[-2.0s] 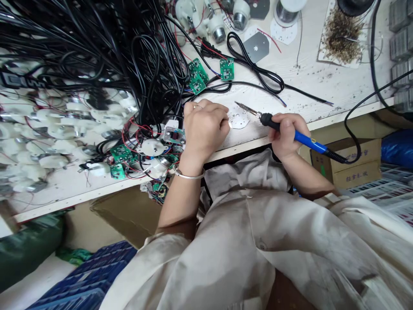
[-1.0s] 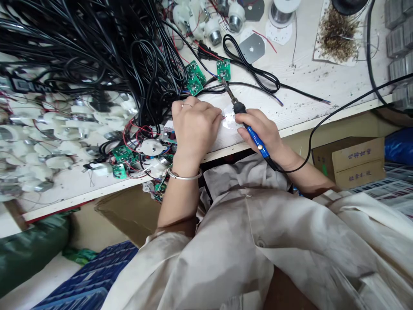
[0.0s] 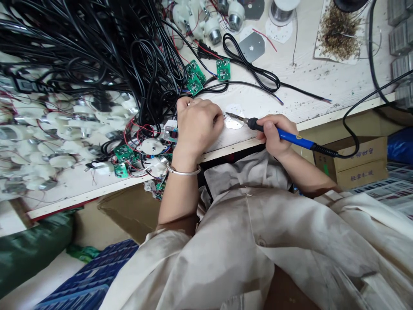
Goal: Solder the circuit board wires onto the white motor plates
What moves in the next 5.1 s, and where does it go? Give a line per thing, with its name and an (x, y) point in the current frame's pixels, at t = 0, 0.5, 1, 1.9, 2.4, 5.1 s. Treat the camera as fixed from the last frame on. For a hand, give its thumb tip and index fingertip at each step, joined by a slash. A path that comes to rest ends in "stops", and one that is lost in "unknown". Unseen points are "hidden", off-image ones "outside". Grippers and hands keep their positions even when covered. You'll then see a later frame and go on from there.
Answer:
left hand: (221, 115)/(222, 121) (222, 114)/(226, 123) (222, 114)/(225, 121) (157, 113)/(162, 113) (50, 105)/(72, 112) (219, 128)/(224, 130)
right hand: (266, 125)/(256, 124) (265, 123)/(254, 123) (273, 123)/(262, 116) (269, 129)/(273, 114) (266, 127)/(268, 115) (263, 125)/(254, 128)

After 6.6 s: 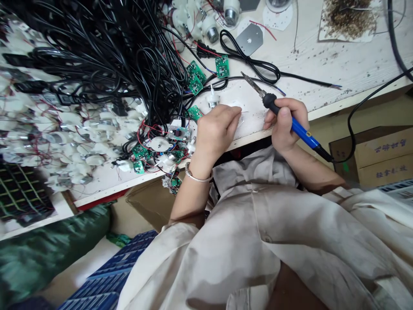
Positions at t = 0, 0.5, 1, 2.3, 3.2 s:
blue soldering iron: (289, 121) (282, 124) (279, 124) (278, 125) (260, 116)
left hand: (237, 115)/(241, 113) (217, 120)/(221, 123) stops
right hand: (282, 110)/(276, 102) (273, 117)/(262, 115) (265, 116)/(256, 119) (264, 117)/(254, 120) (246, 117)/(243, 100)

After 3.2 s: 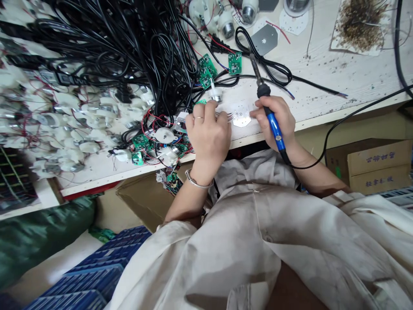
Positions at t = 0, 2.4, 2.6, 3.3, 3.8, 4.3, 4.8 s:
blue soldering iron: (270, 116) (380, 84) (379, 77) (380, 90) (305, 121) (297, 124) (297, 124)
small motor with white gearbox: hidden hidden (209, 112) (216, 105) (221, 100) stops
right hand: (256, 116)/(254, 99) (403, 51)/(369, 55) (390, 48)/(367, 49) (389, 66)/(364, 62) (297, 109)/(280, 114) (288, 114)/(274, 118) (285, 114)/(271, 119)

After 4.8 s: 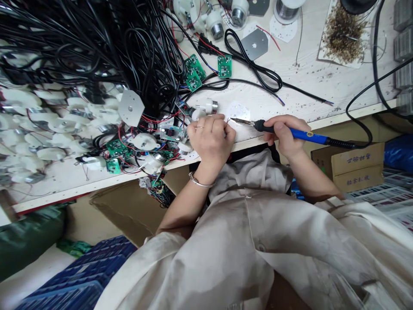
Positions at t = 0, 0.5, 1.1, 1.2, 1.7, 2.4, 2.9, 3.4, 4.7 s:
blue soldering iron: (287, 132) (288, 131) (269, 126) (261, 126) (259, 128) (298, 124) (296, 124) (295, 123) (299, 124)
right hand: (276, 122)/(262, 125) (276, 122)/(264, 124) (260, 133)/(252, 116) (250, 138)/(242, 118) (247, 139)/(239, 121) (291, 115)/(269, 117) (286, 115)/(267, 121) (287, 111)/(267, 121) (290, 112)/(272, 121)

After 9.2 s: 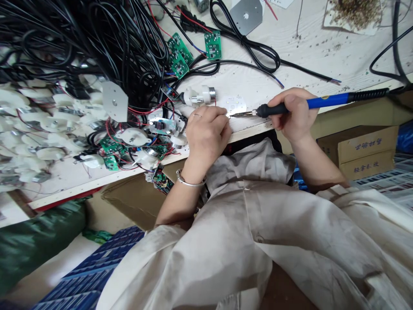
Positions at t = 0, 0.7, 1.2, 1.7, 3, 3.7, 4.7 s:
blue soldering iron: (299, 105) (299, 106) (300, 106) (300, 107) (257, 118) (266, 117) (268, 128)
small green circuit board: (213, 45) (213, 45) (213, 45) (213, 45) (213, 45) outside (218, 44)
left hand: (225, 120)/(228, 125) (225, 121)/(227, 124) (226, 122)/(228, 123) (226, 121)/(228, 122) (194, 32)/(194, 42) outside (229, 118)/(227, 123)
right hand: (286, 90)/(268, 106) (285, 90)/(268, 107) (286, 91)/(270, 108) (288, 89)/(269, 108) (247, 119)/(242, 101) (254, 120)/(252, 97) (257, 127)/(257, 108)

